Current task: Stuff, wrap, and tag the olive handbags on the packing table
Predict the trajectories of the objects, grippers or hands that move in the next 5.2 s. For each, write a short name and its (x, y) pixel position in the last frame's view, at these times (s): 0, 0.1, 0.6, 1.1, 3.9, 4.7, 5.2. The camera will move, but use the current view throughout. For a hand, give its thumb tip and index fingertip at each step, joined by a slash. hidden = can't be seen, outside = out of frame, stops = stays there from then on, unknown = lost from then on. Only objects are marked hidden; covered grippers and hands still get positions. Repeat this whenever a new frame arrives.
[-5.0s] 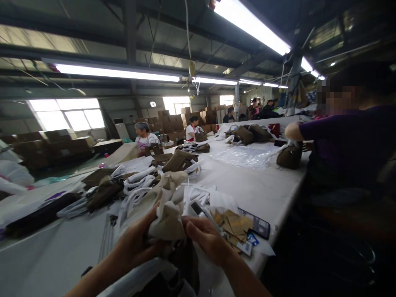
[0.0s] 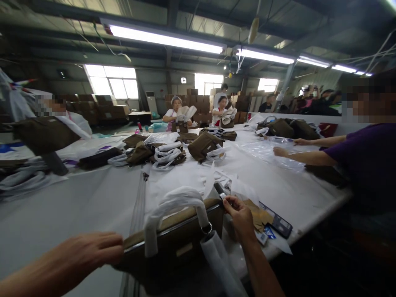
olive handbag with wrapped handles: (170, 249) (165, 249) (161, 269) (166, 276) (97, 248) (147, 252) (155, 250)
white serrated handle strip: hidden hidden hidden hidden (169, 215) (179, 202) (186, 191)
left hand: (109, 254)/(113, 276) (94, 259)/(106, 274) (154, 240)/(153, 218) (157, 230)/(154, 251) (69, 200)/(50, 186) (163, 205)/(147, 178) (166, 215)/(162, 189)
right hand: (221, 198)/(221, 200) (216, 196)/(216, 197) (191, 214)/(194, 204) (202, 208)/(199, 225) (175, 222)/(171, 220) (180, 216)/(182, 221) (181, 203)/(177, 197)

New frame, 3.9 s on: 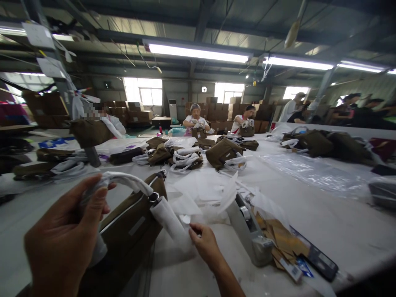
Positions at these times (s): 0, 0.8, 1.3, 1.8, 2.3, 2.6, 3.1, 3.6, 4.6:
olive handbag with wrapped handles: (124, 241) (164, 246) (169, 248) (171, 234) (169, 247) (163, 252) (157, 250) (161, 252) (162, 257)
white serrated handle strip: (185, 220) (196, 204) (203, 194) (216, 206) (188, 234) (198, 248) (205, 245) (194, 196) (187, 189)
left hand: (108, 189)/(95, 174) (185, 209)/(170, 178) (187, 220)/(184, 192) (171, 203)/(166, 180) (159, 199)/(158, 182) (179, 207)/(183, 208) (184, 204)/(185, 200) (186, 203)/(185, 191) (189, 211)/(185, 182)
right hand: (191, 229)/(186, 227) (200, 224)/(201, 231) (203, 210)/(198, 203) (216, 213)/(208, 220) (180, 216)/(174, 231) (180, 225)/(179, 240) (187, 236)/(186, 247) (195, 226)/(190, 223) (190, 211)/(188, 206)

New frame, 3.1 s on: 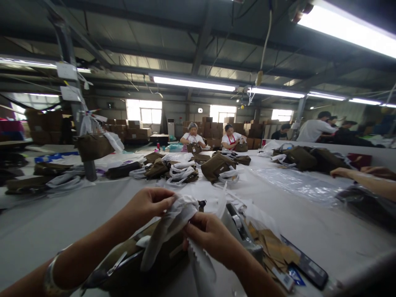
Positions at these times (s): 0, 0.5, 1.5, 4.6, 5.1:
olive handbag with wrapped handles: (152, 260) (155, 260) (156, 263) (170, 248) (170, 248)
white serrated handle strip: (198, 252) (187, 205) (179, 198) (179, 224) (179, 224)
brown cardboard hang tag: hidden hidden hidden (271, 235) (271, 215)
left hand: (179, 199)/(180, 200) (181, 194)/(181, 189) (183, 197)/(181, 180) unknown
right hand: (181, 226)/(180, 238) (187, 213)/(184, 212) (184, 200)/(182, 196) (267, 227)/(270, 232) (268, 209)/(264, 205)

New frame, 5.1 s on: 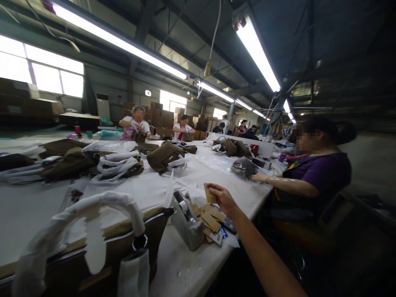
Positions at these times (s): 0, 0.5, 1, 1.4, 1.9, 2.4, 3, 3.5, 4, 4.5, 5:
olive handbag with wrapped handles: (96, 266) (96, 266) (96, 266) (96, 266) (74, 294) (83, 286) outside outside stops
brown cardboard hang tag: (210, 193) (160, 275) outside outside hidden hidden hidden hidden hidden outside outside
right hand: (209, 189)/(206, 186) (159, 267)/(144, 266) (138, 287)/(127, 265) outside (83, 274)/(74, 267) outside/(69, 281) outside/(89, 281) outside (100, 288)/(91, 294) (89, 291)/(91, 285) outside/(85, 293)

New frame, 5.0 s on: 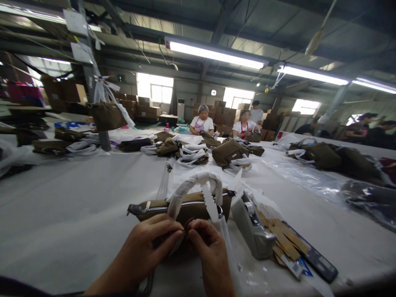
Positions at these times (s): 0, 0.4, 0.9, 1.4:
left hand: (180, 233)/(185, 236) (177, 234)/(180, 240) (177, 234)/(181, 241) (177, 235)/(180, 246)
right hand: (189, 232)/(189, 231) (187, 235)/(186, 235) (187, 236)/(188, 235) (185, 240)/(182, 242)

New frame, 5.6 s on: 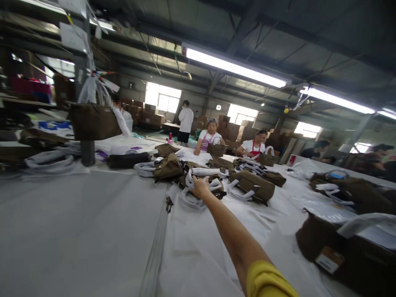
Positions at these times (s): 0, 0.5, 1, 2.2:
olive handbag with wrapped handles: (205, 178) (217, 154) hidden hidden
right hand: (189, 186)/(192, 181) (228, 126)/(226, 132) outside/(273, 267) unknown

